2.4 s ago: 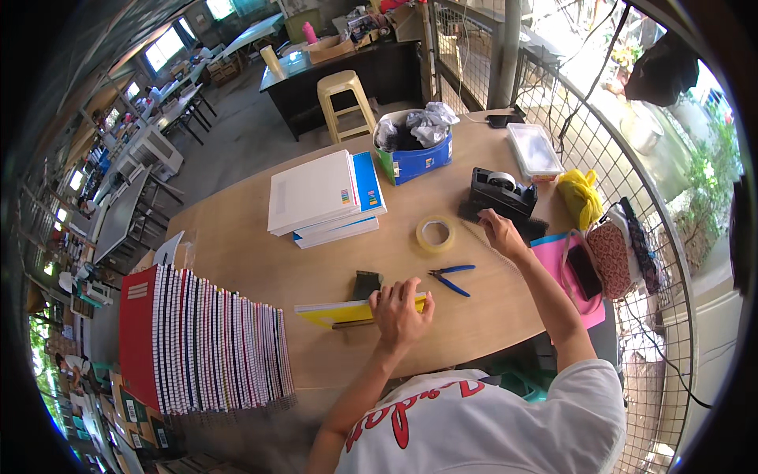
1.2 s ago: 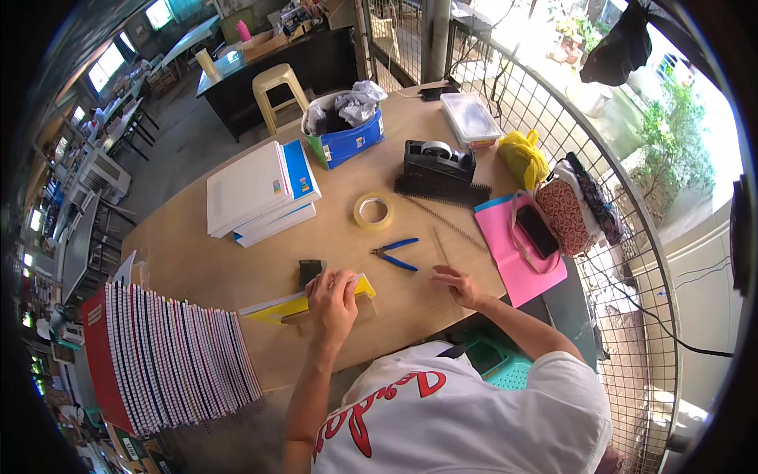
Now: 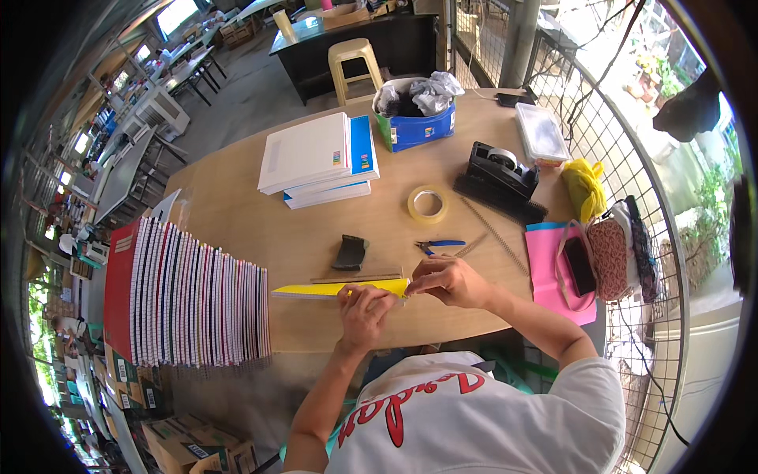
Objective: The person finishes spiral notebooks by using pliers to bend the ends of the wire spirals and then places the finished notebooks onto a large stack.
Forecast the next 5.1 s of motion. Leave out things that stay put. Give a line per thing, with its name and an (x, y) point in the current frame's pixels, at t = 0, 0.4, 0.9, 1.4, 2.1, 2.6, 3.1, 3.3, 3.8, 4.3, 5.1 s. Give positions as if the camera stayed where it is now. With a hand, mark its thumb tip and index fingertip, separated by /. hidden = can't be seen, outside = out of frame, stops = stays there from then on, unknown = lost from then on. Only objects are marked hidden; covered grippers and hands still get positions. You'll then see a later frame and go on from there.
yellow notebook: (338, 289) (331, 282) (332, 279) (342, 282) (331, 279) (331, 278) (350, 279) (352, 279) (349, 279) (352, 282) (345, 282)
dark green rubber pad: (349, 252) (349, 252) (349, 252) (349, 252) (413, 262) (411, 252) (387, 258) (379, 257) (372, 246) (344, 263) (318, 264)
wire spiral: (462, 254) (453, 252) (456, 252) (443, 296) (461, 268) (440, 269) (429, 275) (421, 271) (413, 275) (400, 280) (381, 282)
left hand: (388, 304)/(394, 299) (394, 287)/(396, 284) (396, 276)/(394, 272) (414, 300)/(409, 292) (395, 281)/(388, 274) (395, 282)/(371, 249) (378, 279)/(351, 249) (376, 278)/(349, 248) (345, 273)/(311, 258) (340, 278)/(313, 271) (337, 280)/(303, 259)
right hand: (422, 292)/(411, 292) (420, 286)/(413, 280) (408, 277)/(407, 268) (371, 260)/(363, 235) (428, 263)/(422, 259) (412, 260)/(405, 255) (397, 264)/(391, 256) (393, 258)/(384, 251) (375, 257)/(374, 251) (357, 261)/(354, 255) (336, 266)/(334, 262)

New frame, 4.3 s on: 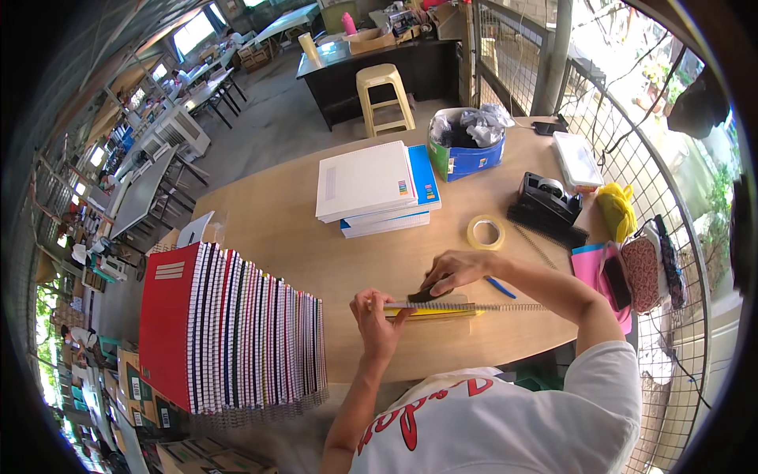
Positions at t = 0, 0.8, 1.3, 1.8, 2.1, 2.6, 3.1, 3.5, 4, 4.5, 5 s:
yellow notebook: (429, 312) (426, 312) (434, 307) (436, 310) (438, 309) (437, 308) (452, 307) (464, 306) (470, 303) (396, 284) (156, 291)
blue-handled pliers: (497, 286) (497, 286) (497, 286) (497, 286) (497, 286) (508, 265) (518, 243) (432, 260) (449, 287) (539, 230) (171, 201)
dark green rubber pad: (426, 294) (403, 295) (398, 285) (412, 291) (401, 283) stops
wire spiral: (474, 307) (456, 310) (439, 297) (448, 305) (446, 303) (441, 302) (459, 301) (478, 304) (475, 291) (373, 245) (106, 268)
left hand: (416, 309)/(389, 302) (414, 310)/(379, 290) (373, 304)/(365, 299) (379, 304)/(370, 300) (375, 306)/(367, 301) (377, 308)/(366, 298) (396, 297)/(385, 277) (420, 294)/(397, 264) (424, 289)/(394, 264) (283, 290)/(235, 268) (89, 315)/(90, 311)
right hand: (434, 291)/(425, 285) (413, 297)/(404, 293) (402, 287)/(405, 284) (420, 289)/(411, 289) (409, 291)/(400, 288) (432, 287)/(430, 266) (509, 256)/(511, 236) (448, 277)/(425, 273) (466, 294)/(458, 276) (484, 232)/(513, 170) (167, 219)/(170, 198)

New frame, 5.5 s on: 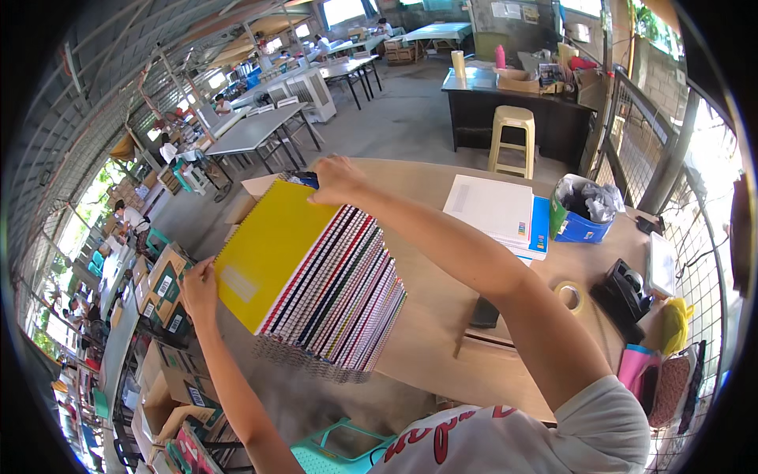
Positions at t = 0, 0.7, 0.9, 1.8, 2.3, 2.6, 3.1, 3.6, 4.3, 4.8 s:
white notebook: (489, 209) (488, 208) (495, 211) (441, 306) (452, 313) (502, 333) (494, 337) stops
blue-handled pliers: (308, 180) (573, 326) (583, 343) (522, 319) (525, 330) (559, 357) (570, 367) stops
wire spiral: (607, 343) (607, 343) (607, 343) (607, 343) (607, 343) (607, 343) (607, 343) (604, 341) (589, 352) (604, 362)
left hand: (205, 268)/(201, 261) (444, 209)/(433, 209) (447, 215)/(438, 212) (414, 315)/(411, 302) (425, 326)/(423, 311) (470, 349)/(463, 330) (556, 352)/(554, 341) (556, 347)/(554, 339) (546, 349)/(551, 345) (548, 348)/(549, 343)
right hand: (311, 200)/(316, 176) (552, 337)/(559, 325) (560, 351)/(569, 340) (501, 324)/(514, 316) (508, 334)/(519, 323) (534, 357)/(540, 345) (582, 334)/(596, 324) (591, 337)/(589, 324) (564, 349)/(564, 344) (558, 355)/(562, 343)

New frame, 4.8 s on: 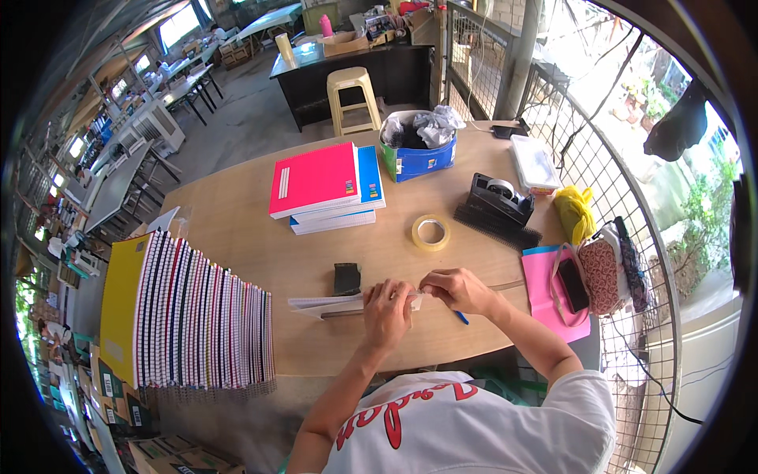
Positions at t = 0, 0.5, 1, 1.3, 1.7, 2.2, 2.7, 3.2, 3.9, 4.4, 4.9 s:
white notebook: (343, 305) (339, 305) (345, 307) (339, 308) (343, 307) (343, 308) (365, 309) (365, 310) (368, 311) (364, 313) (361, 312)
dark green rubber pad: (347, 278) (347, 278) (389, 260) (437, 271) (438, 285) (415, 290) (406, 283) (374, 294) (346, 288) (325, 296) (318, 291)
wire spiral: (486, 288) (479, 297) (472, 307) (437, 299) (457, 300) (447, 307) (432, 303) (415, 309) (393, 304) (388, 311) (373, 310)
left hand: (413, 295)/(411, 290) (426, 308)/(422, 300) (429, 309)/(424, 303) (417, 312)/(406, 302) (419, 312)/(395, 287) (420, 314)/(390, 280) (379, 311)/(361, 294) (375, 311)/(345, 288) (349, 312)/(316, 300) (348, 311)/(311, 296) (312, 306)/(290, 291)
right hand: (429, 299)/(425, 285) (387, 278)/(375, 255) (402, 268)/(391, 265) (442, 277)/(429, 280) (444, 274)/(437, 287) (425, 281)/(417, 284) (411, 286)/(401, 289) (390, 288)/(383, 288) (364, 280)/(359, 289) (342, 284)/(342, 290) (332, 289)/(335, 286)

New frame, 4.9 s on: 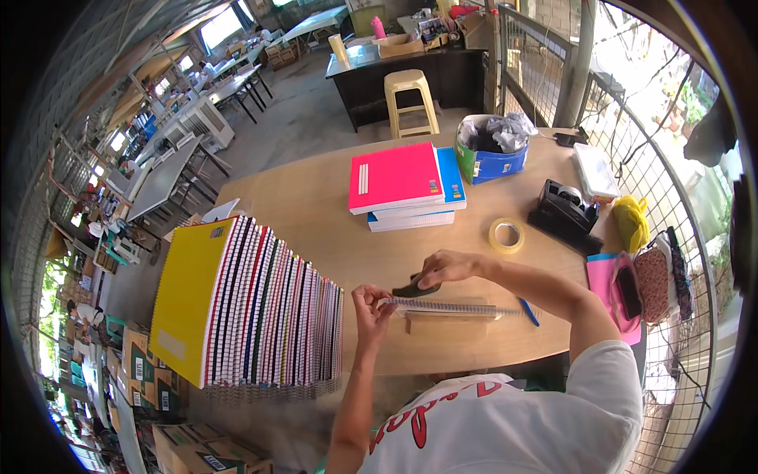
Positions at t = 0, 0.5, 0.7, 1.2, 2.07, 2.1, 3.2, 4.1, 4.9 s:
white notebook: (448, 309) (453, 306) (460, 305) (479, 302) (449, 287) (447, 284) (187, 291) stops
pink notebook: (396, 177) (396, 177) (396, 177) (396, 177) (396, 177) (396, 177) (396, 177) (385, 166) (379, 291)
blue-handled pliers: (527, 309) (529, 296) (548, 274) (447, 239) (505, 253) (516, 227) (346, 242) (509, 246) (453, 291)
dark green rubber pad: (415, 287) (444, 280) stops
wire spiral: (459, 308) (460, 299) (470, 297) (488, 291) (429, 267) (427, 255) hidden hidden hidden
left hand: (396, 303)/(372, 287) (401, 300)/(392, 295) (408, 297)/(399, 285) (432, 291)/(412, 261) (435, 291)/(368, 271) (419, 291)/(343, 279) (255, 402)/(249, 387) (350, 184)/(342, 178) (359, 307)/(351, 292)
right hand: (420, 286)/(418, 284) (512, 310)/(517, 287) (537, 277)/(540, 261) (453, 268)/(448, 263) (478, 264)/(471, 227) (480, 244)/(475, 196) (346, 268)/(331, 238) (495, 261)/(504, 238) (440, 297)/(443, 289)

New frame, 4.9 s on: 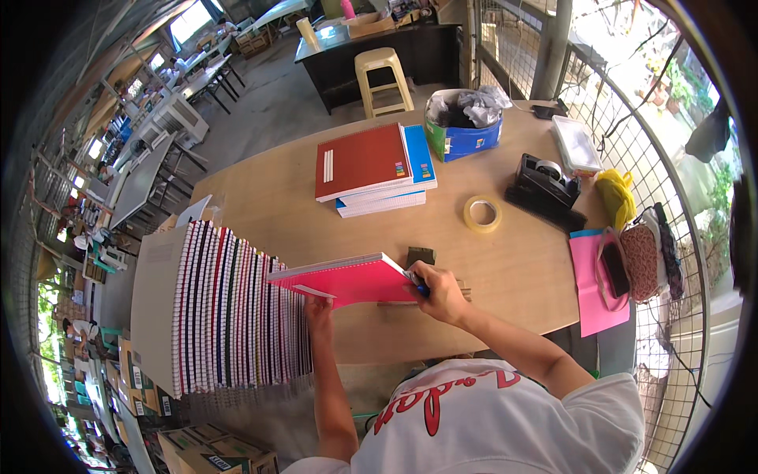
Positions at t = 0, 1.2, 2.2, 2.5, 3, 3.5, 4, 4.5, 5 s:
pink notebook: (349, 281) (399, 295) stops
blue-handled pliers: (418, 283) (556, 297) stops
wire spiral: hidden hidden (520, 268) (531, 261) (514, 295) (544, 280) (533, 281) (537, 269) (530, 270)
left hand: (332, 298)/(323, 284) (476, 288)/(468, 284) (464, 292)/(466, 285) (465, 297)/(467, 293) (459, 313)/(469, 305) (469, 300)/(471, 293) (471, 290)/(467, 284) (472, 289)/(468, 283) (466, 294)/(468, 289)
right hand: (409, 285)/(412, 278) (523, 213)/(525, 205) (495, 278)/(485, 270) (492, 291)/(483, 285) (490, 308)/(483, 305) (492, 299)/(487, 291) (495, 289)/(492, 284) (495, 294)/(493, 285) (482, 296)/(484, 285)

